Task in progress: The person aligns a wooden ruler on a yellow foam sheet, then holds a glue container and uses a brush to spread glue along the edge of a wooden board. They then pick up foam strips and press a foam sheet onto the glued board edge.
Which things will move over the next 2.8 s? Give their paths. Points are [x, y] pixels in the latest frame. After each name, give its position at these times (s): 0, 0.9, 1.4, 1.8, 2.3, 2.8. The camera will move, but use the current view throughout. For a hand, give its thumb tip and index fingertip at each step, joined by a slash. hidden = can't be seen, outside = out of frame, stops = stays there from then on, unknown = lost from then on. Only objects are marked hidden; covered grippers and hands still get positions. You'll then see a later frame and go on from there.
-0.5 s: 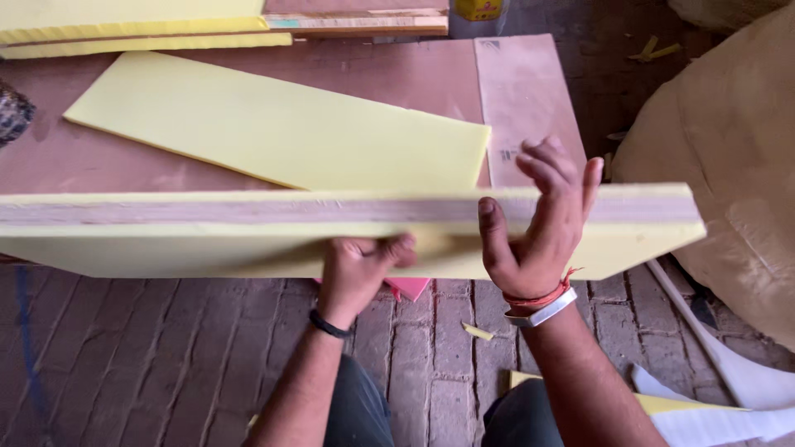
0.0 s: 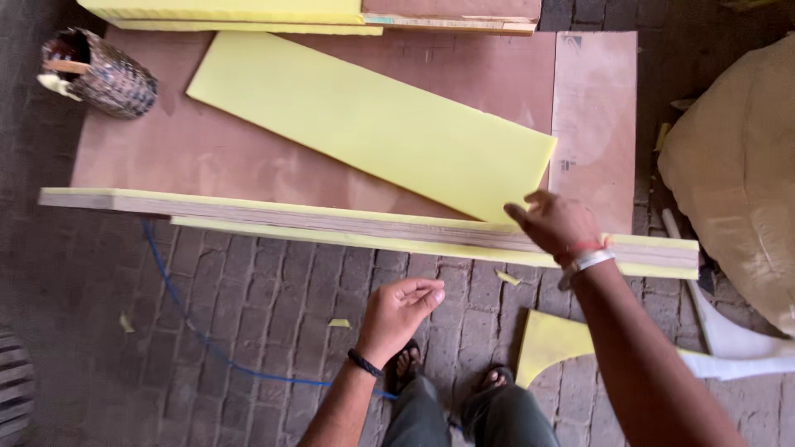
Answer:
long yellow foam sheet: [370, 127] [340, 105] [284, 119] outside outside outside
left hand: [439, 293]/[442, 284] [435, 210]/[414, 180] [154, 168]/[123, 138] unknown
right hand: [510, 206]/[531, 203] [461, 117]/[449, 126] [360, 132]/[332, 106] outside [1, 324]/outside [115, 287]/[137, 266]

